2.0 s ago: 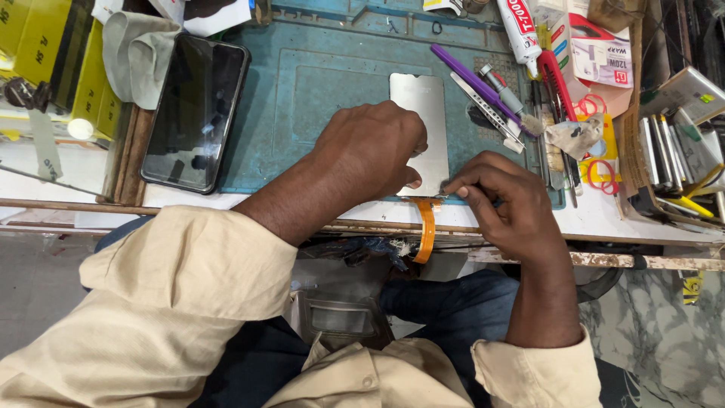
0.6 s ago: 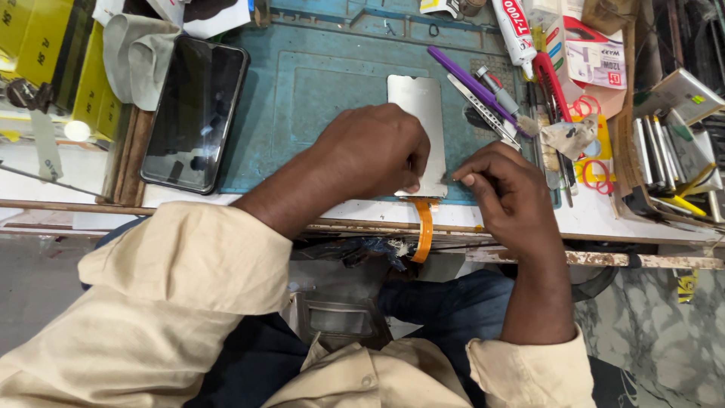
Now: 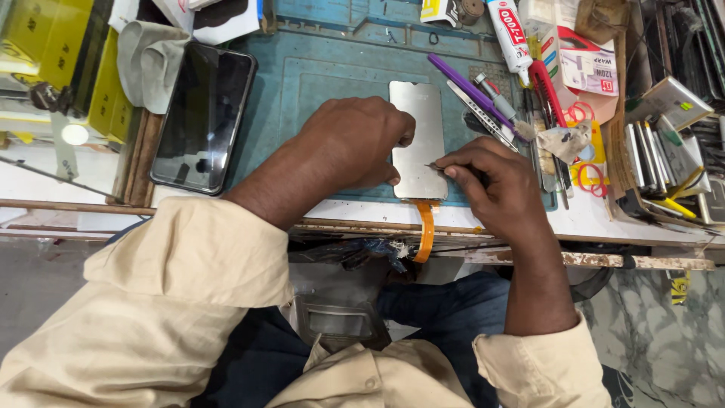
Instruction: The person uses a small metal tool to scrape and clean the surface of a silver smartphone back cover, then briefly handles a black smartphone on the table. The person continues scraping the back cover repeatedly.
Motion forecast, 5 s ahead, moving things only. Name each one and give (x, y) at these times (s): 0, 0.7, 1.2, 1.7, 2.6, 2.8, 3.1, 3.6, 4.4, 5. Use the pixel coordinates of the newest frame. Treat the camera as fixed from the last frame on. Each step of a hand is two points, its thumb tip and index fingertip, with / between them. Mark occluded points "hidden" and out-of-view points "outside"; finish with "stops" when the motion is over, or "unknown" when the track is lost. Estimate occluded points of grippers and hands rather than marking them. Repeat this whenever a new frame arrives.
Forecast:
small thin metal blade tool: (436, 167) (421, 184) (430, 184) (454, 188) (452, 188) (452, 187) (450, 187) (452, 195) (453, 187) (453, 187)
right hand: (450, 172)/(443, 165) (435, 188)/(429, 184) (446, 183)/(438, 180) (472, 188)/(466, 186) (470, 186)/(464, 185) (468, 187)/(464, 186) (468, 185)/(463, 184) (468, 188)/(463, 185) (470, 182)/(465, 180) (471, 179)/(466, 178)

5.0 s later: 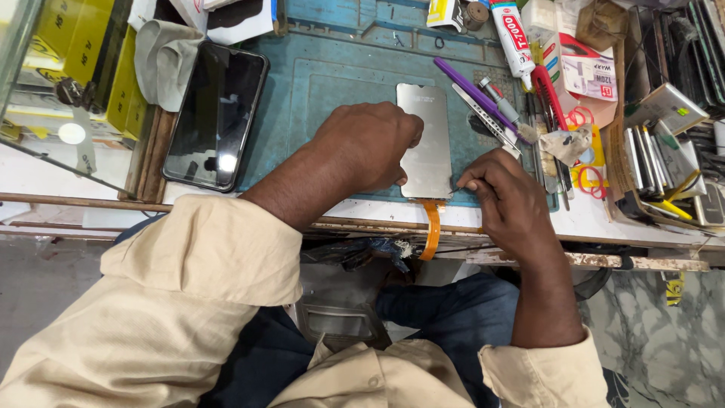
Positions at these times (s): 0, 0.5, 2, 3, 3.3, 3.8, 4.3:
small thin metal blade tool: (457, 189) (457, 189) (459, 196) (458, 192) (454, 192) (469, 156) (476, 120)
left hand: (399, 183)/(405, 144) (399, 183)/(405, 143) (398, 183)/(403, 144) (396, 183)/(404, 142) (395, 182)/(403, 143) (451, 162)/(439, 137) (406, 126)/(410, 122)
right hand: (474, 182)/(469, 181) (475, 181)/(470, 180) (476, 187)/(470, 188) (473, 184)/(467, 184) (470, 186)/(465, 186) (482, 155)/(481, 154) (485, 128)/(481, 115)

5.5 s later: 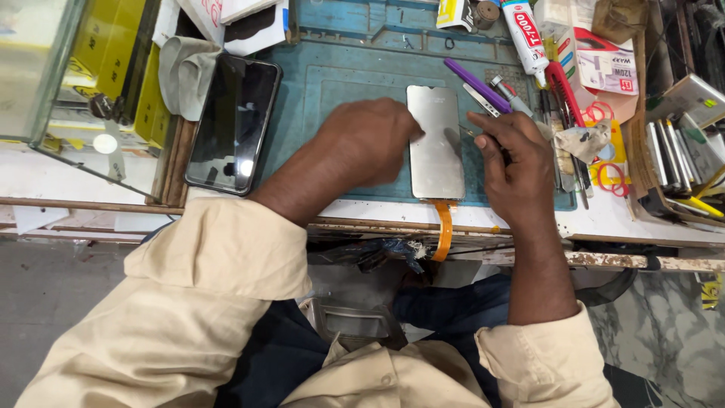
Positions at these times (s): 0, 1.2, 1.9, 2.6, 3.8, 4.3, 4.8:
small thin metal blade tool: (468, 133) (481, 126) (474, 124) (475, 121) (482, 125) (460, 142) (451, 154)
left hand: (396, 140)/(421, 129) (272, 120)/(215, 39) (281, 127)/(217, 34) (277, 120)/(211, 19) (421, 140)/(420, 115) (445, 155)/(446, 125) (447, 154)/(441, 144)
right hand: (476, 135)/(472, 114) (493, 132)/(482, 111) (486, 131)/(480, 111) (487, 129)/(480, 108) (495, 131)/(487, 123) (477, 147)/(472, 139) (463, 162)/(464, 150)

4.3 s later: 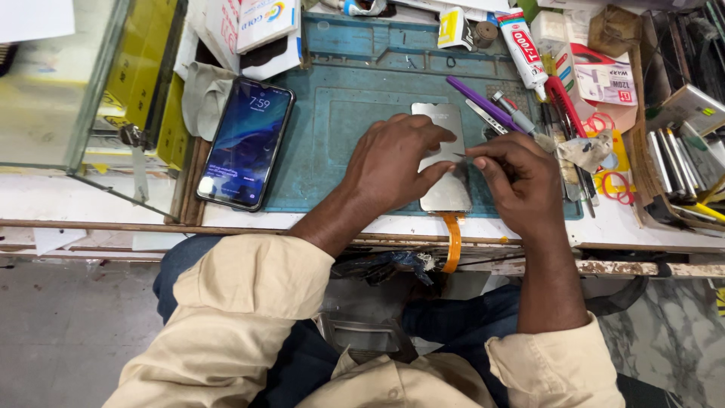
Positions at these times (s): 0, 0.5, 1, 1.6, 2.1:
small thin metal blade tool: (462, 155) (454, 168) (509, 136) stops
left hand: (448, 169)/(448, 140) (450, 167)/(443, 159) (441, 156)/(432, 156) (442, 162)/(430, 161) (434, 160)/(435, 155)
right hand: (479, 160)/(473, 153) (466, 174)/(466, 163) (517, 138)/(521, 136) (520, 140)/(523, 136) (517, 146)/(516, 136)

